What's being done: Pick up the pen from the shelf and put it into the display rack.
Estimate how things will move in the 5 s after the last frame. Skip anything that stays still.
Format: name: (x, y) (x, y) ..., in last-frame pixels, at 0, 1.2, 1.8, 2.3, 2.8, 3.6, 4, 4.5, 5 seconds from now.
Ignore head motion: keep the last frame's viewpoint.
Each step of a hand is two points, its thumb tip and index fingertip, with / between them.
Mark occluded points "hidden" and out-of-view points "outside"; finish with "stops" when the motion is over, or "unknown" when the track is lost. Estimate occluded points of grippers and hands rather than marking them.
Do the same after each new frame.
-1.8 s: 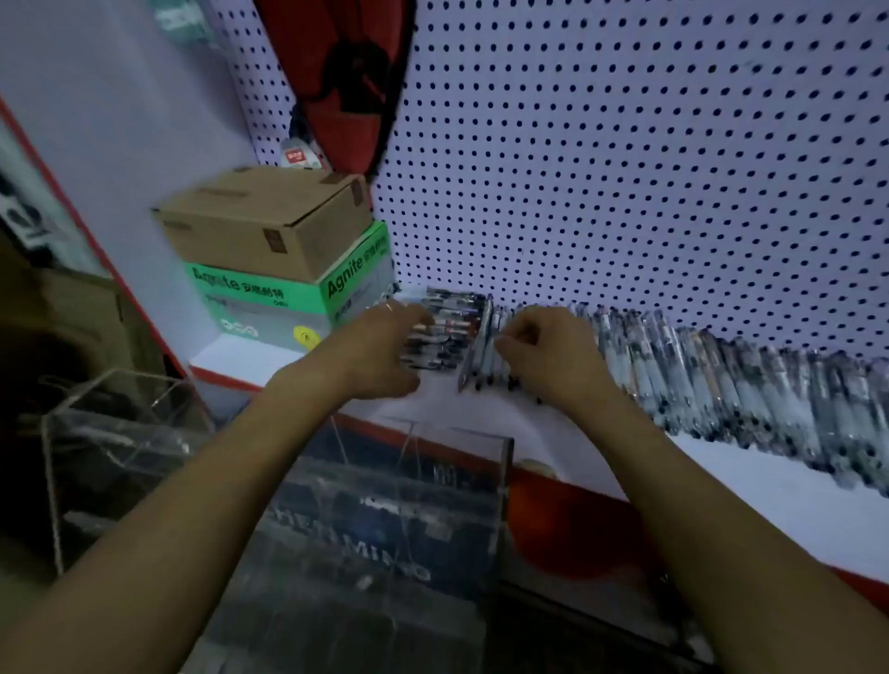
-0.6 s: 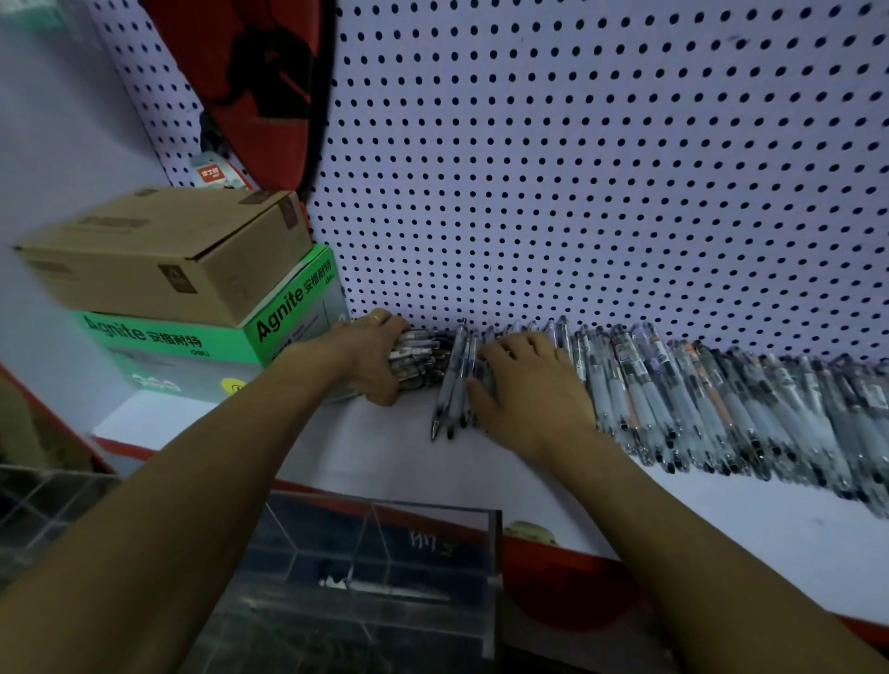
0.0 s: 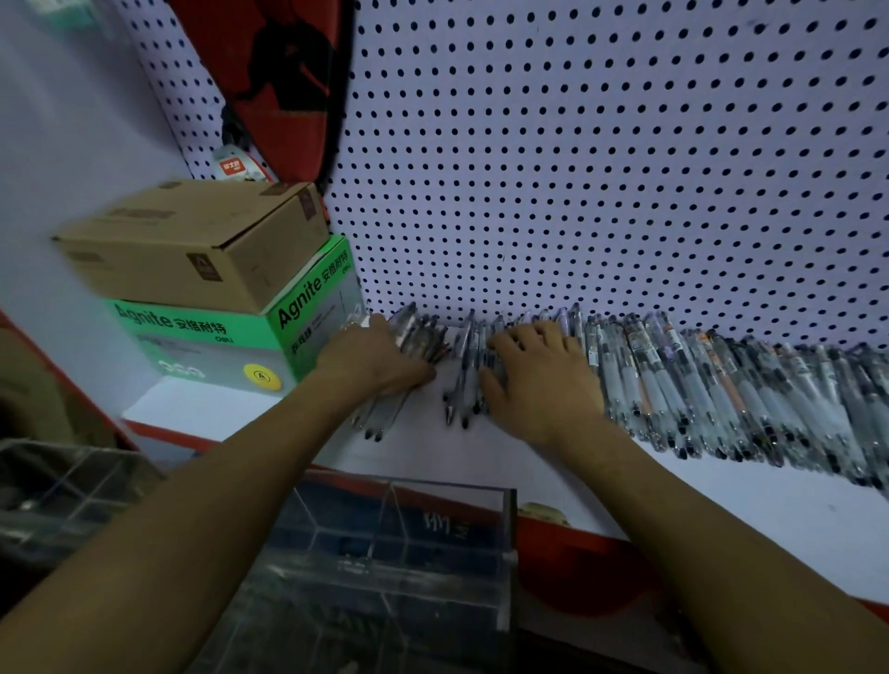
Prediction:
large pile of clear pens: (681, 389) (681, 389) (681, 389) (681, 389) (681, 389) (822, 417) (793, 411) (708, 393) (638, 381)
small bunch of clear pens: (400, 364) (388, 350) (390, 337) (361, 346) (361, 346) hidden hidden hidden hidden
left hand: (430, 369)/(381, 327) (410, 412)/(434, 348) (433, 434)/(456, 351) (492, 375)/(495, 352) (791, 423)/(791, 407) outside outside (884, 492)/(867, 364) (764, 477)/(770, 341)
right hand: (484, 365)/(493, 341) (449, 432)/(458, 344) (443, 418)/(455, 330) (547, 372)/(561, 328) outside outside outside outside (851, 369)/outside

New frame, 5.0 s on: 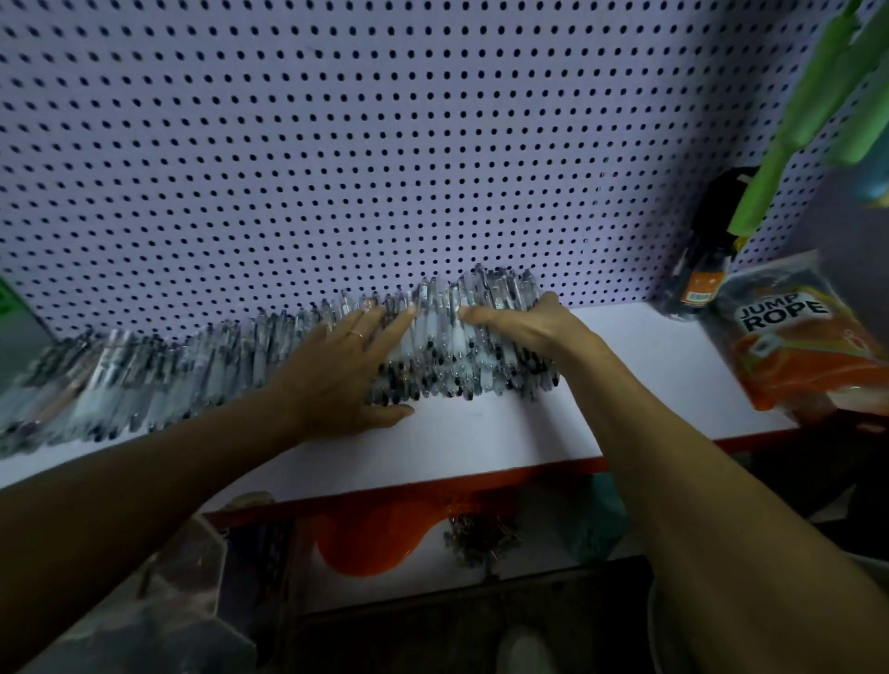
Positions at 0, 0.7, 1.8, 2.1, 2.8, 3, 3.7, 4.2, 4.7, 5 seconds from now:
large pile of clear pens: (285, 359) (270, 362) (248, 360) (232, 359) (198, 361) (198, 357) (174, 357) (143, 353) (156, 356) (162, 355)
left hand: (419, 406)/(409, 301) (315, 421)/(326, 339) (221, 431)/(249, 343) (188, 432)/(217, 348) (130, 433)/(130, 328) (116, 429)/(86, 315) (74, 308)/(74, 283) (40, 313)/(71, 292) (105, 341)/(114, 289) (96, 333)/(106, 299)
right hand: (461, 310)/(543, 297) (386, 307)/(476, 299) (310, 313)/(421, 300) (279, 316)/(396, 304) (211, 324)/(343, 310) (201, 323)/(338, 307) (168, 311)/(312, 309) (109, 311)/(261, 312) (149, 309)/(293, 312) (219, 305)/(299, 317)

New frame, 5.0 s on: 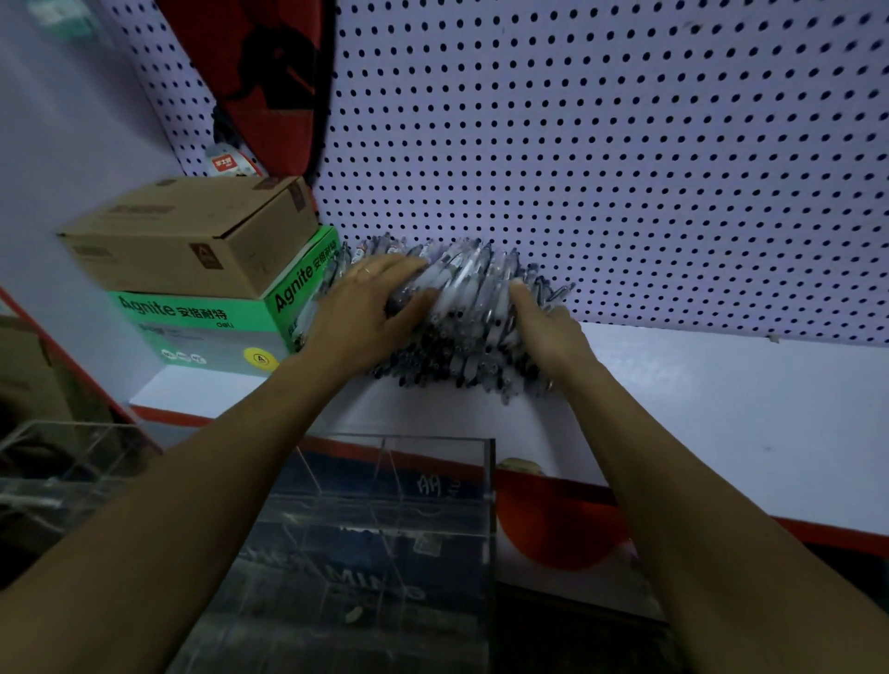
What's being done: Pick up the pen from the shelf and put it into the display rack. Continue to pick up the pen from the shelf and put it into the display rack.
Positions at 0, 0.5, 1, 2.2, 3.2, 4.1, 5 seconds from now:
left hand: (429, 287)/(425, 259) (495, 337)/(491, 305) (493, 346)/(489, 304) (520, 342)/(509, 309) (551, 340)/(537, 330) (624, 370)/(626, 374) (600, 391)/(604, 391)
right hand: (514, 279)/(556, 301) (547, 289)/(559, 295) (569, 301)/(574, 327) (608, 307)/(599, 323) (638, 339)/(632, 330) (711, 386)/(695, 378) (688, 393)/(707, 404)

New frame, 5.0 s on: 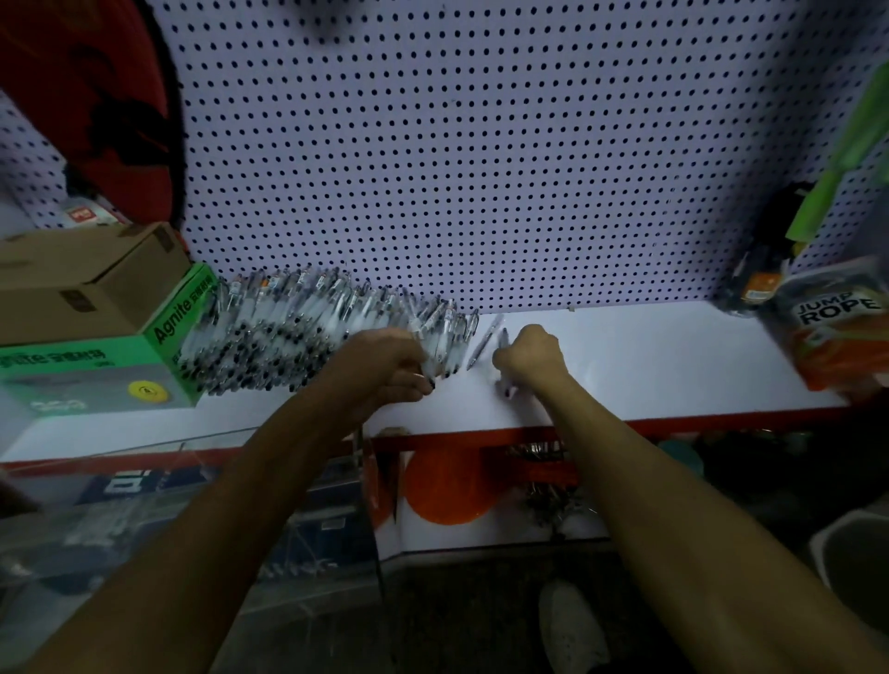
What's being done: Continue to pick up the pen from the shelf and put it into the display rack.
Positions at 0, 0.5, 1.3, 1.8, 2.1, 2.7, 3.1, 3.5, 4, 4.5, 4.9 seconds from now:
clear pen with black tip: (504, 361) (360, 355) (345, 451) (345, 451) (345, 451) (345, 451) (345, 451) (345, 451) (345, 451) (345, 451) hidden
clear pen with black tip: (421, 364) (294, 380) (306, 449) (306, 449) (306, 449) (306, 449) (306, 449) (306, 449) hidden hidden hidden
clear pen with black tip: hidden hidden hidden hidden hidden (267, 283) (262, 272) (248, 338) (290, 410) hidden hidden
clear pen with black tip: hidden hidden hidden hidden hidden (316, 303) (333, 281) (328, 289) (343, 337) (333, 454) hidden
clear pen with black tip: (485, 343) (485, 343) (485, 343) (485, 343) (485, 343) (485, 343) (485, 343) (485, 343) (485, 343) (485, 343) (480, 384)
left hand: (425, 357)/(428, 357) (290, 390)/(274, 404) (295, 381)/(295, 366) (291, 316)/(307, 293) (286, 304)/(299, 305) (248, 273)/(232, 287) (261, 272)/(272, 273) (263, 350)/(257, 351) (303, 404)/(290, 416) (277, 404)/(281, 389) (414, 379)/(419, 372)
right hand: (505, 354)/(514, 359) (355, 352)/(364, 355) (403, 351)/(390, 355) (359, 307)/(356, 307) (320, 329)/(319, 298) (307, 307)/(327, 302) (347, 263)/(336, 278) (323, 324)/(334, 297) (325, 363)/(347, 379) (346, 362)/(339, 363) (510, 383)/(510, 372)

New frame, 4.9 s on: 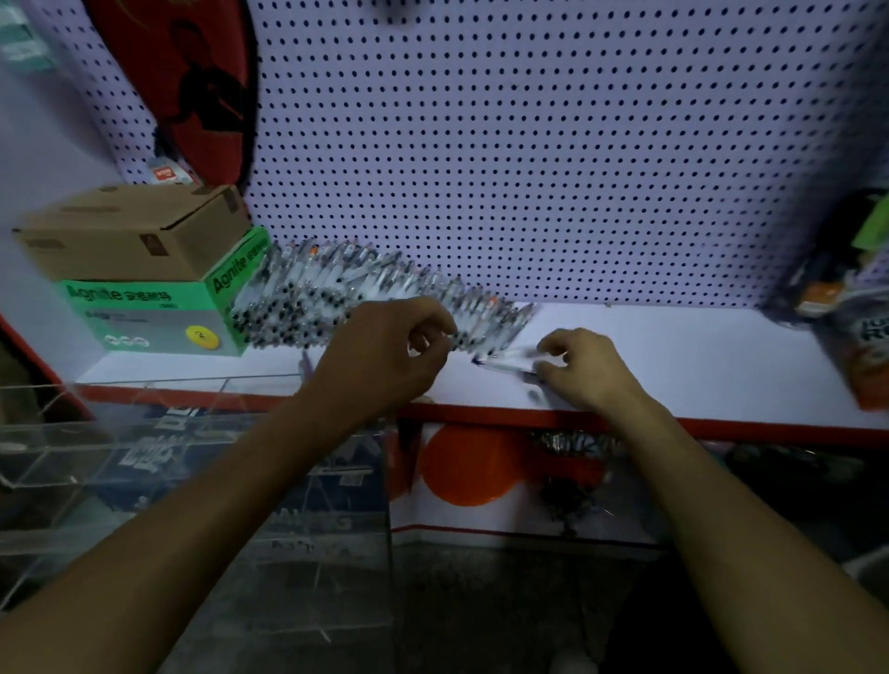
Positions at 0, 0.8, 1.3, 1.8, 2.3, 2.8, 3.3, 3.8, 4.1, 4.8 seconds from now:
clear pen with black tip: (508, 368) (605, 354) (498, 349) (369, 337) (373, 384) (358, 395) (363, 390) (345, 398) (330, 387) hidden
clear whitish pen: (517, 353) (567, 351) (456, 300) (279, 361) (303, 382) (320, 392) (333, 394) (324, 401) (310, 390) (342, 408)
left hand: (444, 338)/(450, 333) (533, 349)/(533, 351) (443, 291)/(439, 288) (289, 345)/(267, 346) (303, 348)/(300, 373) (323, 370)/(304, 338) (309, 399)/(321, 342) (322, 404)/(327, 353) (306, 359)/(301, 319) (298, 364)/(303, 339)
right hand: (538, 364)/(538, 355) (630, 337)/(624, 351) (530, 280)/(507, 310) (355, 287)/(368, 303) (349, 355)/(362, 359) (358, 364)/(356, 355) (382, 395)/(350, 348) (338, 395)/(328, 360) (310, 370)/(306, 347) (352, 358)/(338, 341)

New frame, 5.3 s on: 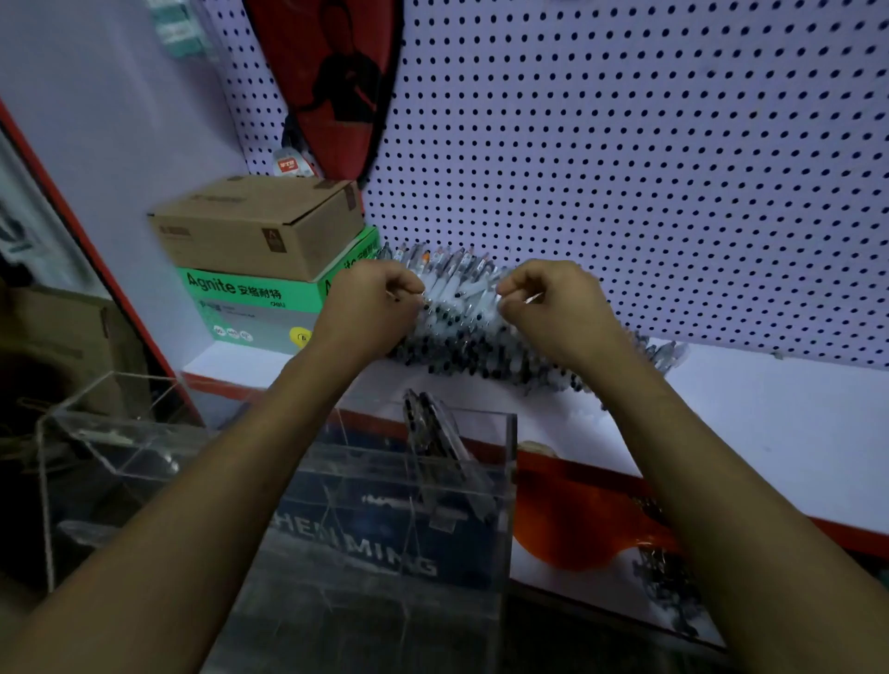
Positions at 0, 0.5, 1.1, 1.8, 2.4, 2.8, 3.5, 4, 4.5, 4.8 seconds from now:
clear pen with black tip: hidden hidden (437, 224) (473, 325) (463, 338) (450, 425) (446, 437) hidden hidden hidden
clear pen with black tip: hidden hidden (495, 259) (479, 302) (468, 316) (473, 401) (473, 425) stops
clear pen with black tip: hidden hidden hidden hidden hidden hidden hidden hidden (460, 269) (467, 251)
left hand: (407, 292)/(419, 291) (432, 279)/(430, 265) (407, 237)/(408, 236) (407, 376)/(421, 325) (441, 382)/(443, 378) (444, 394)/(439, 363) (383, 302)/(397, 301) (423, 288)/(436, 266) (384, 236)/(390, 239) (398, 252)/(401, 253)
right hand: (509, 293)/(497, 292) (486, 294)/(465, 285) (513, 242)/(510, 252) (466, 342)/(484, 339) (470, 357)/(474, 356) (480, 379)/(475, 370) (490, 308)/(479, 315) (440, 315)/(460, 277) (445, 272)/(461, 256) (465, 236)/(454, 240)

